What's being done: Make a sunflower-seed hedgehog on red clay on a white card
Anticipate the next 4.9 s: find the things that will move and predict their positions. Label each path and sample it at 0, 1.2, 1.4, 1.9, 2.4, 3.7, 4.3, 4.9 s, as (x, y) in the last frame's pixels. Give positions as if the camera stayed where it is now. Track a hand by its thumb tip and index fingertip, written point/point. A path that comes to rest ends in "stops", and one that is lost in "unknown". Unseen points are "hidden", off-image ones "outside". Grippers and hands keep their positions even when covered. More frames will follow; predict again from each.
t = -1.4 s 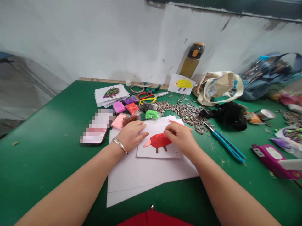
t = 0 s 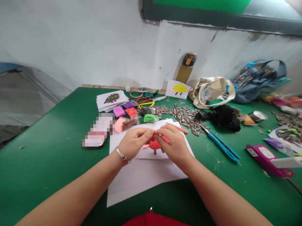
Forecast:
left hand: (155, 131)/(158, 137) (153, 130)/(151, 134) (151, 128)/(148, 136) (152, 129)/(148, 137) (154, 129)/(154, 139) (153, 129)/(149, 139) (155, 129)/(154, 140) (155, 129)/(155, 141)
right hand: (159, 134)/(154, 135) (157, 132)/(151, 128) (156, 132)/(150, 129) (155, 133)/(150, 130) (153, 134)/(147, 132) (153, 135)/(145, 135) (152, 134)/(146, 135) (152, 134)/(148, 141)

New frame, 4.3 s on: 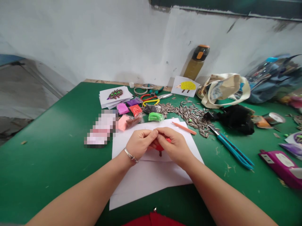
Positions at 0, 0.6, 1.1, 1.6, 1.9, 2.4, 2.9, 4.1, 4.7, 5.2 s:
left hand: (163, 131)/(161, 141) (164, 130)/(162, 143) (154, 123)/(154, 132) (154, 125)/(155, 134) stops
right hand: (159, 135)/(152, 136) (159, 135)/(154, 142) (161, 133)/(160, 135) (161, 133)/(159, 136) (164, 132)/(158, 132) (161, 131)/(163, 140) (162, 131)/(159, 134) (163, 135)/(159, 134) (162, 132)/(162, 140) (164, 131)/(164, 135)

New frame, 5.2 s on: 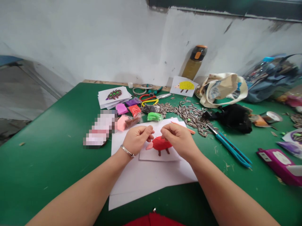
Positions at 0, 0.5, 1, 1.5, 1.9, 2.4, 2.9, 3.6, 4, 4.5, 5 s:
right hand: (163, 130)/(162, 135) (162, 133)/(158, 136) (159, 139)/(155, 145) (156, 139)/(157, 148) (159, 140)/(153, 143) (157, 139)/(158, 144) (161, 136)/(155, 138) (160, 137)/(156, 141) (156, 137)/(160, 146) (158, 138)/(159, 146) (160, 138)/(155, 142)

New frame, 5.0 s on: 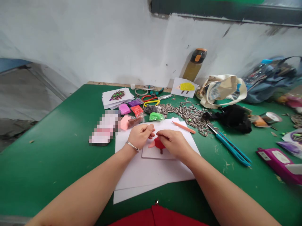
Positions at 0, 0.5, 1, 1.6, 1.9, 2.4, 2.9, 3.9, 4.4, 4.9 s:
left hand: (155, 124)/(155, 133) (157, 126)/(157, 131) (159, 130)/(159, 134) (157, 126)/(158, 133) (159, 129)/(159, 130) (160, 130)/(159, 132) (162, 130)/(162, 139) (162, 131)/(163, 139) (161, 132)/(159, 136) (155, 126)/(155, 130)
right hand: (161, 137)/(157, 140) (161, 132)/(158, 132) (159, 133)/(152, 129) (158, 136)/(151, 127) (162, 134)/(153, 127) (161, 133)/(152, 128) (160, 134)/(158, 133) (161, 135)/(157, 135) (162, 136)/(156, 134) (154, 160)/(155, 160)

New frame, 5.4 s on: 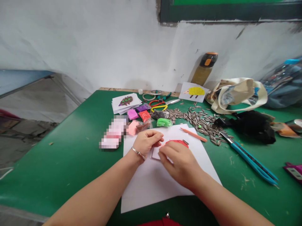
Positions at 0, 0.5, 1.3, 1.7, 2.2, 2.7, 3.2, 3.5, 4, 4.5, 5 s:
left hand: (165, 134)/(164, 138) (171, 141)/(169, 145) (171, 140)/(170, 146) (170, 141)/(171, 146) (171, 141)/(173, 147) (171, 139)/(174, 149) (171, 137)/(176, 146) (171, 141)/(174, 146) (168, 135)/(167, 145) (169, 138)/(170, 133) (171, 139)/(173, 133)
right hand: (163, 153)/(162, 158) (170, 142)/(165, 144) (170, 141)/(165, 142) (171, 141)/(165, 140) (169, 140)/(165, 140) (166, 142)/(162, 139) (169, 143)/(163, 140) (167, 145)/(162, 138) (169, 142)/(165, 137) (171, 141)/(165, 137) (166, 144)/(161, 145)

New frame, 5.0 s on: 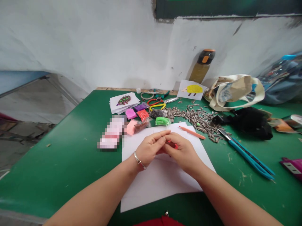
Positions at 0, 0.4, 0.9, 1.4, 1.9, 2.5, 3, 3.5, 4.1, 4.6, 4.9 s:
left hand: (169, 138)/(171, 131) (165, 132)/(167, 135) (162, 130)/(164, 135) stops
right hand: (164, 143)/(159, 144) (172, 134)/(170, 144) (170, 137)/(168, 144) (170, 137)/(173, 147) (171, 138)/(169, 140) (172, 138)/(169, 140) (175, 138)/(171, 139) (172, 139)/(172, 145) (171, 141)/(170, 147) (171, 140)/(171, 146) (175, 138)/(169, 138)

